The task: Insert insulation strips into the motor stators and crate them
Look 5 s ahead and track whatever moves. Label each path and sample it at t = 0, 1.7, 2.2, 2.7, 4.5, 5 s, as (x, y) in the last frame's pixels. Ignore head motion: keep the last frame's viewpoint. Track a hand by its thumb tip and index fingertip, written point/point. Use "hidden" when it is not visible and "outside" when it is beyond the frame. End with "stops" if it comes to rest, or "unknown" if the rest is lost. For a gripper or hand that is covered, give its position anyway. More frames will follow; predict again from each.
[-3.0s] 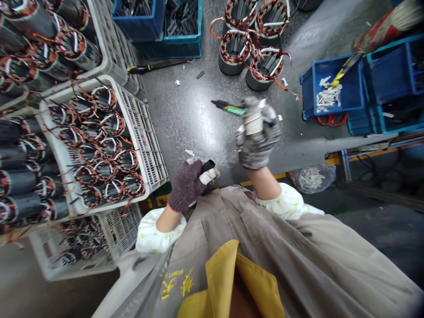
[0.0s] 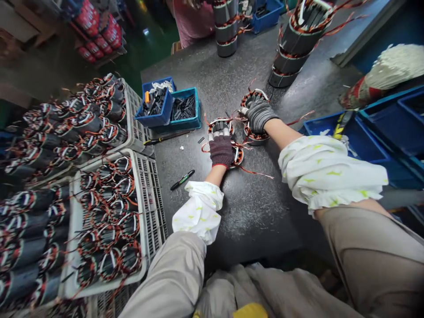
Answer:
black marker with green label: (183, 179) (250, 219) (221, 212) (220, 212) hidden hidden
copper-wound motor stator: (233, 156) (219, 208) stops
copper-wound motor stator: (256, 132) (256, 199) stops
copper-wound motor stator: (221, 132) (209, 176) stops
copper-wound motor stator: (254, 104) (240, 166) stops
left hand: (226, 142)/(226, 130) (196, 240)/(204, 245) (188, 194)/(186, 189) stops
right hand: (238, 116)/(241, 112) (245, 214)/(236, 215) (214, 216)/(216, 209) (213, 216)/(214, 209) unknown

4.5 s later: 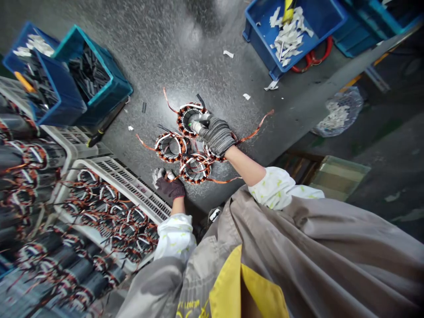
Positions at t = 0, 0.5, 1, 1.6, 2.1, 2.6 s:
black marker with green label: hidden hidden (174, 152) (172, 172) (169, 193) (147, 153)
black marker cap: hidden hidden hidden hidden (174, 199) (149, 161)

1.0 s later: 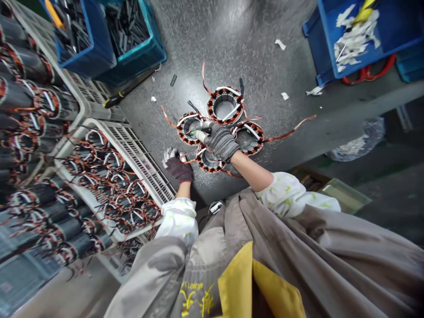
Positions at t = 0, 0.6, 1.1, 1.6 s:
black marker with green label: (194, 133) (189, 152) (184, 172) (163, 128)
black marker cap: hidden hidden (183, 180) (162, 137)

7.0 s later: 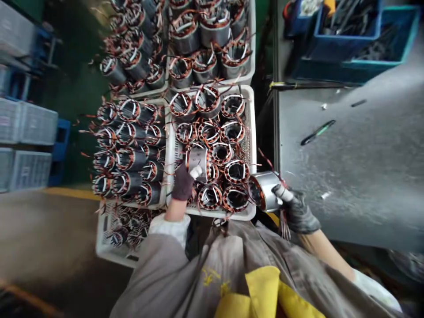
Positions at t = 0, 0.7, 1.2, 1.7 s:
copper-wound motor stator: (199, 164) (177, 132) (198, 126) hidden
copper-wound motor stator: (266, 191) (234, 145) (219, 123) hidden
left hand: (203, 163)/(199, 161) (192, 138)/(186, 135) unknown

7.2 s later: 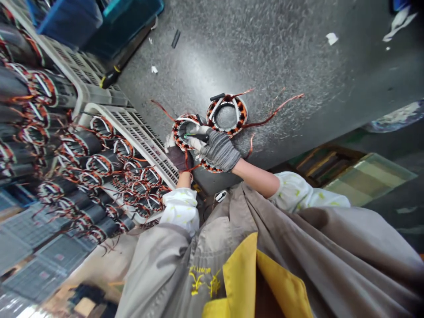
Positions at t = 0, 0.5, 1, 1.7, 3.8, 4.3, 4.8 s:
black marker with green label: (192, 135) (193, 135) (205, 147) (175, 152) (168, 99) stops
black marker cap: hidden hidden (166, 156) hidden (165, 112) stops
copper-wound motor stator: hidden (192, 131) (188, 136) (188, 136) hidden (93, 135) (87, 138)
copper-wound motor stator: (212, 159) (212, 159) (212, 159) (212, 159) hidden (175, 199) hidden
right hand: (187, 140)/(184, 135) (184, 143)/(186, 134) (202, 133)/(215, 136) (196, 178)/(192, 166) unknown

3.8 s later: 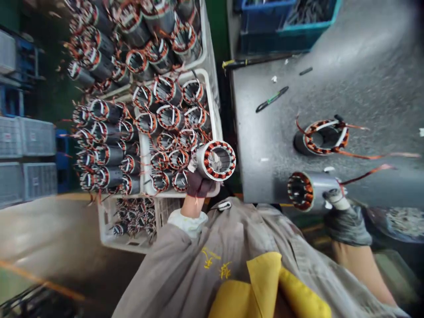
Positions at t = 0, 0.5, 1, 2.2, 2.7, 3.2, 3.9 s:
copper-wound motor stator: hidden (233, 176) hidden (192, 110) (192, 110) (192, 110) hidden
copper-wound motor stator: (322, 138) (322, 138) (322, 138) (285, 150) (200, 168) (177, 136) hidden

